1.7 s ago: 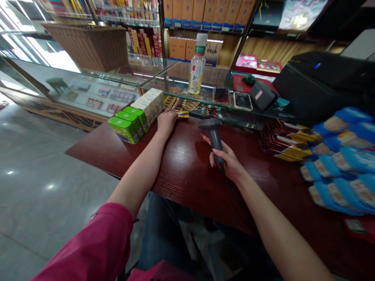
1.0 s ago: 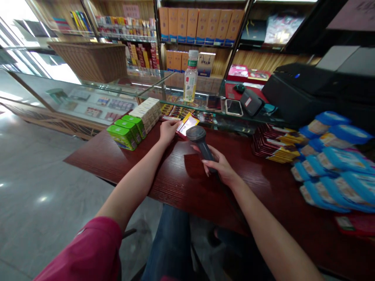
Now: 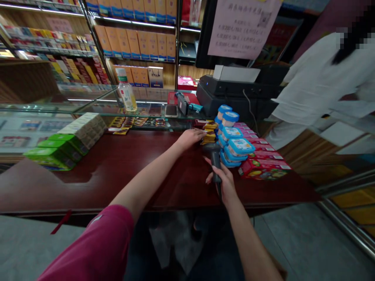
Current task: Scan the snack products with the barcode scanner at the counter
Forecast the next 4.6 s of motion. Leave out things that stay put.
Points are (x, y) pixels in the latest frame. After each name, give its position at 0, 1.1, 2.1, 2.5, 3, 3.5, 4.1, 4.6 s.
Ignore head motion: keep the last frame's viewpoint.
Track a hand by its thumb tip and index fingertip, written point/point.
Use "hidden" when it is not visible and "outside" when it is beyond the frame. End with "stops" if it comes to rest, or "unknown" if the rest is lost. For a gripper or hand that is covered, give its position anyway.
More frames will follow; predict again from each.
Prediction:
dark gray barcode scanner: (215, 158) (150, 140) (144, 145) (181, 144) (218, 161) (214, 159) (147, 155) (148, 158)
maroon and yellow snack packet: (118, 132) (122, 133) (136, 137) (144, 134) (204, 132) stops
green snack box: (49, 159) (49, 159) (49, 159) (49, 159) (49, 159) (49, 159) (49, 159) (63, 165)
left hand: (199, 138)/(207, 135) (122, 138)/(127, 135) (132, 134)/(137, 137) (142, 137)/(144, 134) (197, 134)/(204, 132) (193, 138)/(204, 128) (73, 158)/(38, 139) (82, 170)/(62, 158)
right hand: (212, 165)/(209, 160) (150, 147)/(148, 144) (146, 157)/(143, 148) (179, 155)/(179, 147) (216, 169)/(213, 161) (214, 168)/(209, 162) (148, 163)/(145, 158) (148, 166)/(147, 160)

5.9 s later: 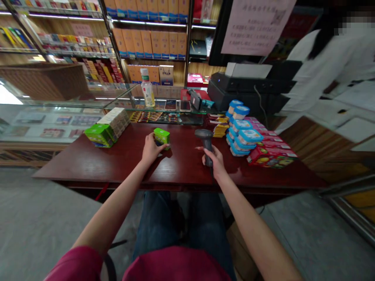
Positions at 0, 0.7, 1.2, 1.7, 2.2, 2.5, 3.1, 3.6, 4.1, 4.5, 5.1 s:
dark gray barcode scanner: (207, 143) (263, 144) (261, 145) (222, 142) (161, 147) (160, 147) (158, 151) (204, 137) (254, 139) (245, 138) (233, 137)
green snack box: (162, 138) (211, 139) (224, 133) (221, 131) stops
green snack box: (99, 137) (99, 137) (99, 137) (99, 137) (98, 135) (104, 137) (130, 142) (144, 145) (195, 142) (223, 139) (222, 136)
left hand: (167, 145)/(158, 133) (210, 145)/(203, 137) (218, 139)/(214, 133) (183, 139)/(181, 132) (109, 140)/(81, 134) (110, 138)/(102, 137) (131, 142)/(130, 139) (151, 154)/(140, 142) (195, 148)/(188, 140) (218, 144)/(214, 138) (200, 143)/(195, 135)
right hand: (204, 148)/(205, 147) (247, 153)/(261, 148) (247, 152)/(260, 145) (215, 152)/(219, 144) (159, 152)/(160, 150) (161, 152)/(159, 151) (159, 159)/(155, 157) (197, 146)/(201, 140) (238, 147)/(251, 141) unknown

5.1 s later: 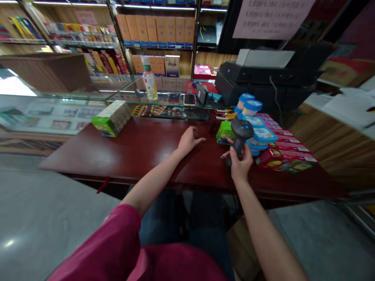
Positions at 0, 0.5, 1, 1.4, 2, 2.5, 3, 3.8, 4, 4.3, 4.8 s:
dark gray barcode scanner: (240, 137) (169, 134) (158, 141) (158, 141) (210, 131) (271, 141) (259, 136) (161, 140) (160, 141) (159, 138) (167, 134)
green snack box: (104, 126) (103, 125) (126, 128) (134, 132) (155, 137) (216, 142) (231, 137) (229, 140) stops
white snack box: (110, 119) (110, 119) (110, 119) (110, 119) (110, 119) (110, 119) (110, 119) (110, 119) (110, 121) (118, 122) (140, 129)
left hand: (204, 141)/(199, 132) (113, 128)/(81, 122) (124, 125)/(123, 126) (134, 130)/(132, 128) (161, 143)/(149, 134) (213, 148)/(208, 140) (228, 145)/(222, 138) (119, 127)/(96, 122) (119, 125)/(103, 121) (117, 122)/(116, 123) (134, 127)/(130, 127)
right hand: (231, 147)/(235, 141) (166, 144)/(166, 137) (161, 152)/(155, 146) (161, 151)/(155, 146) (202, 144)/(208, 132) (248, 150)/(273, 143) (239, 149)/(261, 140) (158, 149)/(161, 141) (160, 149)/(161, 144) (160, 147)/(158, 143) (166, 141)/(165, 139)

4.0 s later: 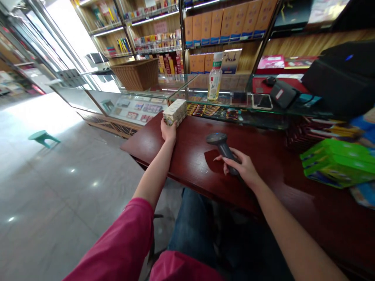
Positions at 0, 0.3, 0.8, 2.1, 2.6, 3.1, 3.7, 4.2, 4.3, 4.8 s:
dark gray barcode scanner: (223, 148) (223, 145) (234, 141) (223, 151) (274, 148) outside outside (260, 141) (240, 137) (221, 141)
white snack box: (171, 117) (177, 119) (197, 129) (201, 128) (210, 135) (251, 148) (303, 149) stops
left hand: (176, 122)/(165, 116) (177, 118)/(175, 120) (193, 126)/(187, 125) (202, 127)/(201, 126) (205, 138)/(206, 132) (244, 156)/(239, 143) (285, 153)/(291, 141) (219, 131)/(221, 117) (194, 123)/(185, 108) (178, 120)/(168, 112)
right hand: (223, 158)/(221, 150) (225, 156)/(220, 150) (234, 151)/(229, 146) (222, 165)/(221, 156) (261, 159)/(265, 153) outside (358, 193)/outside (249, 151)/(258, 142) (233, 146)/(238, 139) (217, 150)/(220, 143)

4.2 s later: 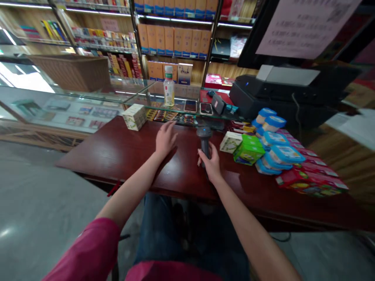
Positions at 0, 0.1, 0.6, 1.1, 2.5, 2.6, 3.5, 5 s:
dark gray barcode scanner: (204, 140) (191, 138) (177, 144) (186, 140) (180, 144) (186, 141) (263, 147) (269, 149)
white snack box: (132, 119) (132, 119) (131, 120) (153, 128) (161, 128) (162, 129) (177, 144) (222, 149)
left hand: (176, 135)/(176, 122) (153, 129)/(141, 115) (136, 126)/(124, 119) (155, 135)/(150, 125) (162, 130)/(160, 123) (163, 132)/(162, 124) (173, 153)/(179, 136) (221, 142)/(219, 142)
right hand: (198, 149)/(204, 141) (186, 146)/(191, 141) (173, 152)/(177, 145) (181, 145)/(185, 143) (176, 153)/(179, 149) (181, 151)/(184, 145) (248, 155)/(260, 150) (251, 156)/(265, 152)

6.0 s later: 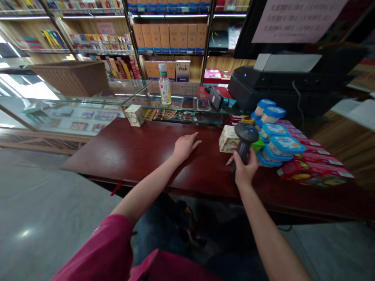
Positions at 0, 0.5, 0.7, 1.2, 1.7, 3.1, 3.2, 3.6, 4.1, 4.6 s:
dark gray barcode scanner: (244, 140) (178, 133) (175, 131) (189, 132) (191, 134) (239, 133) (267, 139) (284, 146) (278, 148) (184, 131)
white snack box: (134, 116) (134, 116) (134, 116) (162, 121) (174, 123) (184, 135) (192, 140) (229, 150) (233, 147) (233, 147)
left hand: (200, 142)/(198, 133) (141, 123)/(125, 115) (140, 123)/(131, 117) (161, 134)/(158, 124) (178, 128)/(175, 119) (182, 139)/(183, 132) (188, 146)/(191, 138) (223, 156)/(222, 148) (221, 156)/(219, 152) (143, 122)/(133, 117)
right hand: (233, 151)/(239, 146) (175, 138)/(177, 139) (171, 136)/(174, 137) (187, 137)/(189, 137) (190, 140)/(190, 138) (224, 142)/(239, 135) (244, 146)/(263, 142) (262, 151)/(279, 148) (253, 154)/(268, 149) (180, 139)/(184, 136)

